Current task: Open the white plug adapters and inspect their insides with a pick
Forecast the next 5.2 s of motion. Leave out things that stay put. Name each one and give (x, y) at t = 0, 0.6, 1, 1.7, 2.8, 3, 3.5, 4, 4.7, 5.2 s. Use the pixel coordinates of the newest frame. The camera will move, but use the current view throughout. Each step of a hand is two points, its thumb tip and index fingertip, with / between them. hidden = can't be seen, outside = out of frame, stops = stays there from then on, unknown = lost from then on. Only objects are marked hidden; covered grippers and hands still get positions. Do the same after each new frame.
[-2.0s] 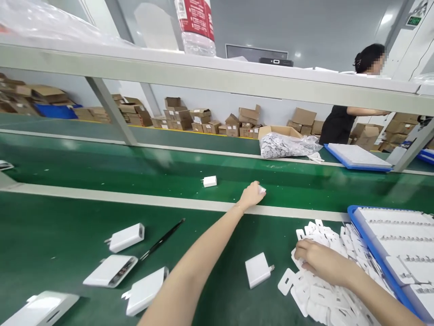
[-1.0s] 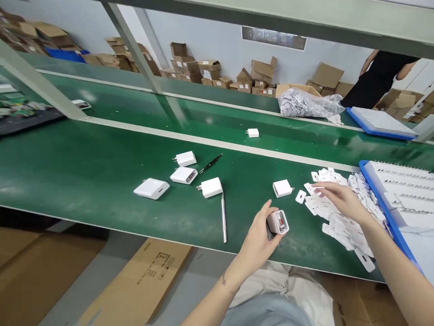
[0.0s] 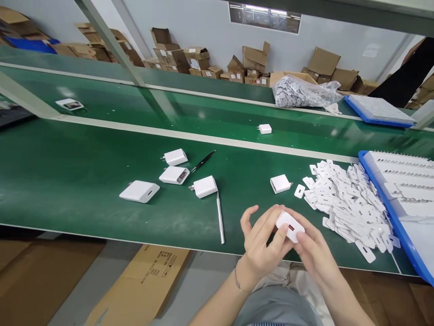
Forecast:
white plug adapter: (288, 226) (300, 227) (311, 237) (420, 239) hidden hidden hidden hidden hidden hidden
white plug adapter: (265, 129) (265, 129) (265, 129) (265, 129) (317, 145) (313, 195) (308, 258) (312, 245) (304, 248) (320, 239)
white slotted adapter cover: hidden hidden hidden hidden hidden hidden (369, 214) (313, 244) (304, 247) (313, 255)
left hand: (290, 228)/(292, 225) (304, 251)/(297, 206) (318, 270)/(307, 212) (340, 217)/(348, 190) (318, 151)/(310, 138) (308, 203)/(311, 183) (298, 250)/(300, 238) (302, 243)/(309, 249) (304, 245)/(303, 251) (314, 256)/(310, 216)
right hand: (295, 229)/(283, 209) (299, 244)/(303, 210) (316, 259)/(315, 215) (422, 243)/(423, 229) outside (374, 204)/(373, 198) (361, 221)/(362, 205) (311, 247)/(310, 238) (311, 252)/(307, 225) (315, 252)/(321, 222)

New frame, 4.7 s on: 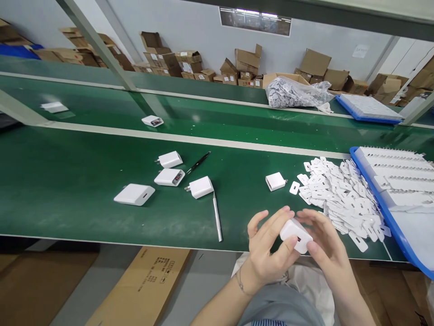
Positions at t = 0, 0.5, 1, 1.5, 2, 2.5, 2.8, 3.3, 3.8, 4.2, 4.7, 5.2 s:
white plug adapter: (294, 235) (303, 226) (314, 225) (324, 228) outside hidden hidden hidden hidden hidden hidden hidden
white plug adapter: (275, 181) (275, 181) (275, 181) (275, 181) (275, 181) (278, 180) (279, 191) (263, 205) (275, 207) (291, 215) (293, 213) (298, 219)
white slotted adapter cover: (297, 237) (305, 243) (322, 243) hidden hidden hidden hidden hidden hidden hidden hidden hidden
white slotted adapter cover: hidden hidden hidden hidden hidden hidden hidden (314, 181) (308, 211) (316, 219) (296, 213) (302, 219)
left hand: (297, 235)/(296, 241) (304, 243)/(301, 208) (318, 242)/(310, 203) (351, 250)/(334, 205) (279, 200)/(273, 184) (283, 184)/(278, 177) (280, 197)/(277, 175) (256, 216)/(271, 181) (275, 218)/(258, 178) (291, 223)/(287, 196) (300, 227)/(293, 203) (300, 223)/(297, 221)
right hand: (303, 242)/(300, 217) (308, 242)/(312, 213) (331, 239)/(338, 230) (348, 231)/(337, 213) outside (427, 183)/(424, 171) (318, 192)/(310, 188) (310, 184)/(306, 181) (313, 222)/(305, 207) (318, 232)/(317, 214) (302, 232)/(298, 214) (307, 221)/(295, 202)

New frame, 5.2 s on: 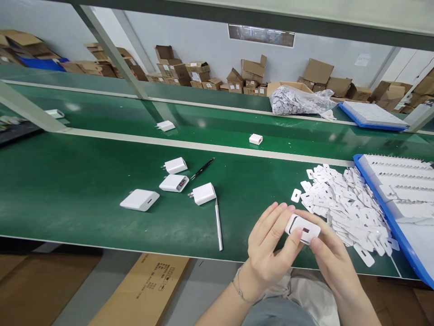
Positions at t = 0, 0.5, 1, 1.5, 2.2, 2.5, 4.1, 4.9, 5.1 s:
white plug adapter: (300, 230) (298, 232) (297, 233) (304, 225) (311, 228) (315, 220) hidden hidden hidden
white plug adapter: (256, 139) (256, 139) (256, 139) (256, 139) (256, 139) (256, 139) (324, 147) (300, 190) (283, 219)
white plug adapter: (166, 126) (166, 126) (166, 126) (166, 126) (166, 126) (166, 126) (166, 126) (282, 179) (268, 219)
white slotted adapter cover: (304, 231) (303, 233) (300, 235) (308, 241) hidden hidden hidden hidden hidden
left hand: (302, 235)/(299, 232) (299, 235)/(299, 234) (301, 240)/(299, 237) (305, 254)/(296, 202) (320, 251)/(302, 208) (317, 231)/(303, 201) (260, 157)/(259, 157) (281, 202)/(284, 182) (277, 232)/(277, 212)
right hand: (310, 232)/(297, 212) (305, 240)/(307, 221) (301, 245)/(305, 214) (300, 239)/(300, 213) (322, 241)/(311, 227) (324, 231)/(317, 212) (319, 150)/(319, 147) (297, 204)/(291, 182) (284, 228)/(276, 207)

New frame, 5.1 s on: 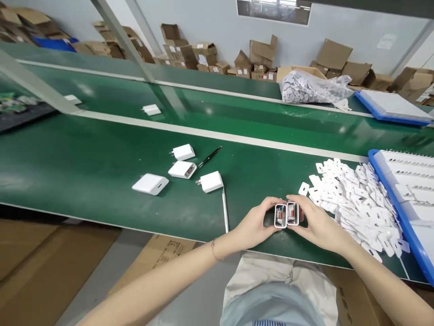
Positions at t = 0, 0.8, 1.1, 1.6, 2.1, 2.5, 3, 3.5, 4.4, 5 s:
white plug adapter: (280, 216) (274, 213) (267, 213) (233, 230) hidden hidden (282, 204) hidden outside outside
white slotted adapter cover: (304, 188) (302, 191) (300, 186) (291, 231) (280, 250) (290, 233) (297, 219) (315, 237) (368, 243) hidden
left hand: (284, 226)/(285, 205) (278, 231)/(280, 202) (278, 226)/(280, 206) (285, 264)/(289, 218) (283, 277)/(302, 239) (295, 254)/(298, 213) (297, 230)/(287, 194) (317, 239)/(309, 202) (361, 240)/(363, 233) unknown
right hand: (291, 222)/(284, 200) (300, 193)/(297, 184) (300, 183)/(294, 188) (306, 220)/(299, 247) (303, 236)/(279, 255) (290, 234)/(281, 200) (298, 223)/(295, 189) (318, 231)/(301, 213) (392, 258)/(373, 224) outside

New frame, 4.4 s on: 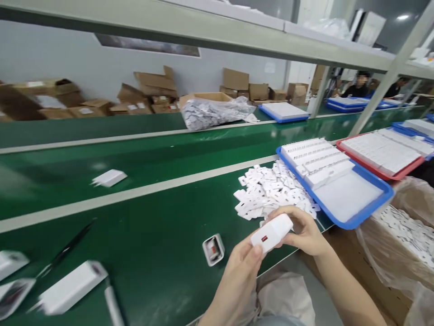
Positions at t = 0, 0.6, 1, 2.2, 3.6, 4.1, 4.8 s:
white plug adapter: (214, 250) (212, 250) (210, 249) (187, 284) (264, 244) (330, 193) hidden
white plug adapter: (273, 233) (358, 167) hidden hidden hidden hidden hidden
white plug adapter: (109, 178) (109, 178) (109, 178) (109, 178) (109, 178) (219, 160) (227, 170)
white slotted adapter cover: hidden hidden hidden (205, 274) (260, 251) hidden hidden
right hand: (278, 241)/(272, 216) (355, 159)/(357, 158) (335, 155)/(332, 153) (202, 274)/(179, 255) (276, 250)/(269, 228) (325, 192)/(325, 191) (293, 188)/(289, 183)

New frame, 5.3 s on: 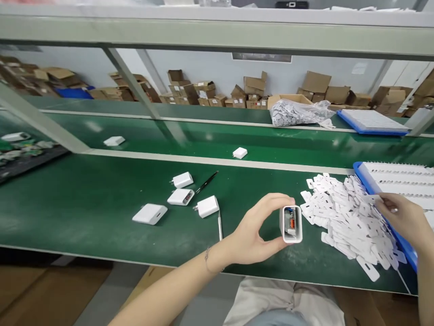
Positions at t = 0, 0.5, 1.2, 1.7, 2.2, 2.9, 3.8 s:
white plug adapter: (292, 224) (292, 247) (294, 239) (309, 227) (317, 223) (315, 221) (311, 226)
white slotted adapter cover: (371, 198) (303, 249) (304, 239) (318, 236) (321, 241) (317, 237) (314, 238)
left hand: (293, 239)/(298, 208) (299, 263)/(309, 225) (296, 249)/(307, 225) (307, 259)/(303, 213) (316, 242)/(307, 203) (309, 233)/(311, 212) (307, 233)/(314, 226)
right hand: (376, 200)/(370, 201) (308, 245)/(290, 236) (305, 241)/(299, 223) (312, 242)/(311, 212) (326, 234)/(319, 211) (323, 236)/(312, 213) (321, 233)/(308, 227)

